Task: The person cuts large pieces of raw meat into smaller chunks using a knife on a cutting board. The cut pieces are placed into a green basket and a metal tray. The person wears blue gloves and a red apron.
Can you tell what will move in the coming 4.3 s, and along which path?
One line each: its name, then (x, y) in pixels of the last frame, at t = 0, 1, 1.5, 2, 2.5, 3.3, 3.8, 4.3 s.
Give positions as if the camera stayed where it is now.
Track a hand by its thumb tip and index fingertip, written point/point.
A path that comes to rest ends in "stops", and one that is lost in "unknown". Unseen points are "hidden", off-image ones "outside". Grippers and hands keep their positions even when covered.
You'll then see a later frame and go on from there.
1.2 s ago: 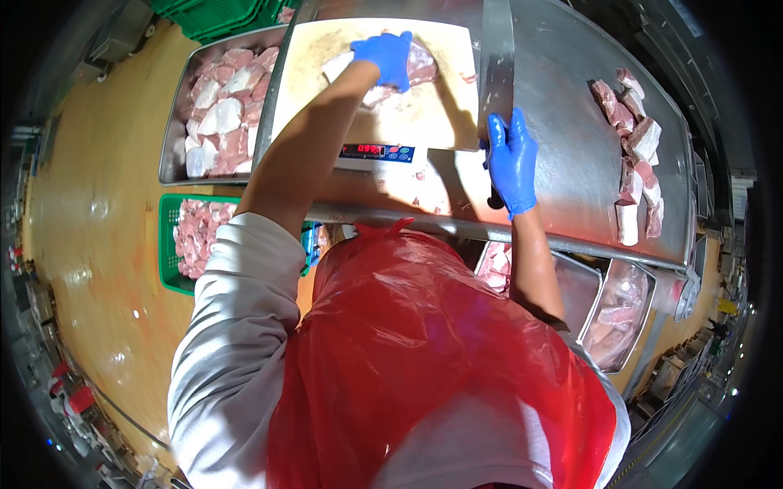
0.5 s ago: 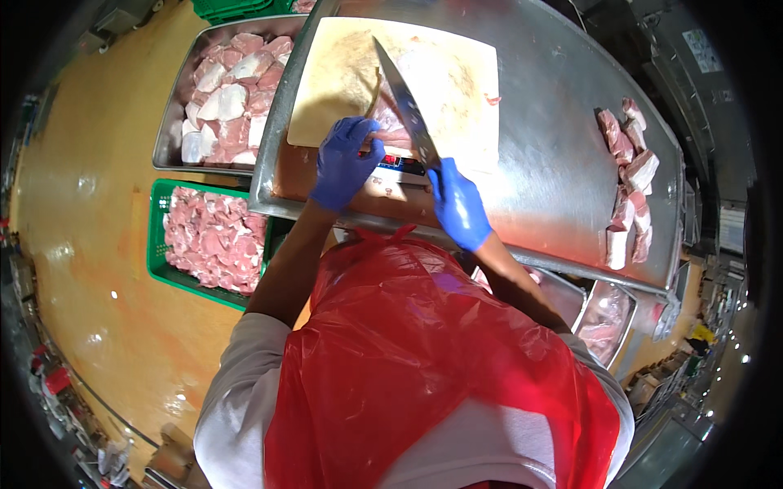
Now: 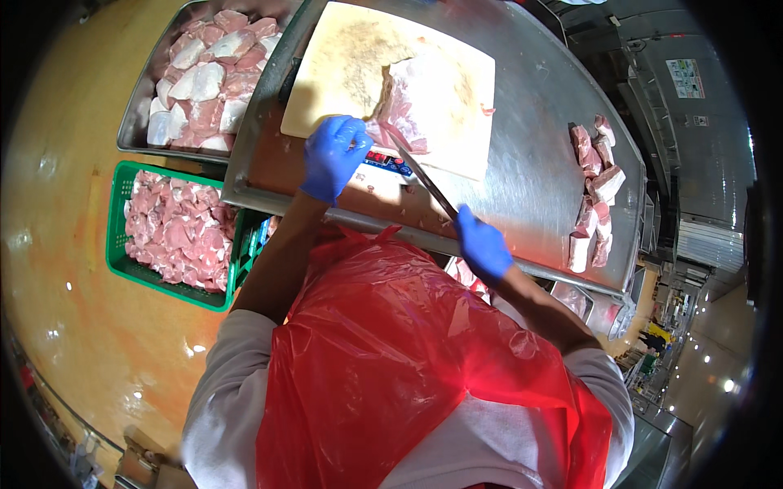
large butcher knife: (426, 181) (469, 191) (541, 138) (486, 130) (382, 77) (471, 124) (409, 142) (389, 123)
large rounded pork chunk: (411, 104) (410, 103) (410, 103) (410, 93) (420, 86) (403, 88) (416, 93) (416, 92)
small pink meat trimming: (377, 132) (220, 186) hidden hidden hidden hidden hidden hidden
left hand: (363, 135)/(361, 129) (218, 186)/(207, 176) (371, 84)/(352, 44) (365, 104)/(392, 69) (350, 151)/(354, 137) (375, 112)/(375, 104) (376, 124)/(372, 118) (356, 112)/(353, 106)
right hand: (462, 225)/(462, 215) (498, 237)/(501, 227) (513, 175)/(515, 171) (473, 187)/(479, 184) (417, 143)/(424, 137) (469, 185)/(478, 176) (449, 195)/(454, 184) (420, 182)/(426, 163)

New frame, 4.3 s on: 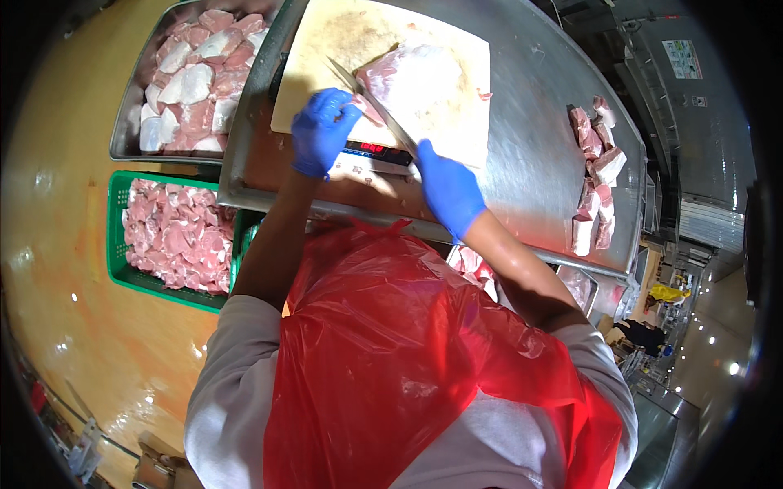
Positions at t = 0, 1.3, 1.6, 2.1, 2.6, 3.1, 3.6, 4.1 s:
large butcher knife: (384, 115) (543, 185) (522, 187) (547, 238) (532, 282) (537, 293) (557, 256) (537, 191)
large rounded pork chunk: (411, 82) outside (196, 11) hidden hidden hidden hidden hidden
oblong pork chunk with white fat cap: (581, 236) (581, 236) (581, 236) (581, 236) (581, 236) (565, 221) (503, 110) (427, 72)
left hand: (349, 105)/(346, 99) outside (448, 69)/(460, 55) (547, 151)/(556, 139) (563, 216)/(582, 221) (560, 222)/(566, 211) (501, 105)/(496, 101) (402, 106)/(412, 54)
right hand: (419, 174)/(425, 154) (520, 210)/(519, 208) (503, 221)/(502, 220) (521, 250)/(523, 248) (517, 284)/(513, 285) (525, 294)/(518, 295) (537, 265)/(534, 264) (514, 218)/(513, 220)

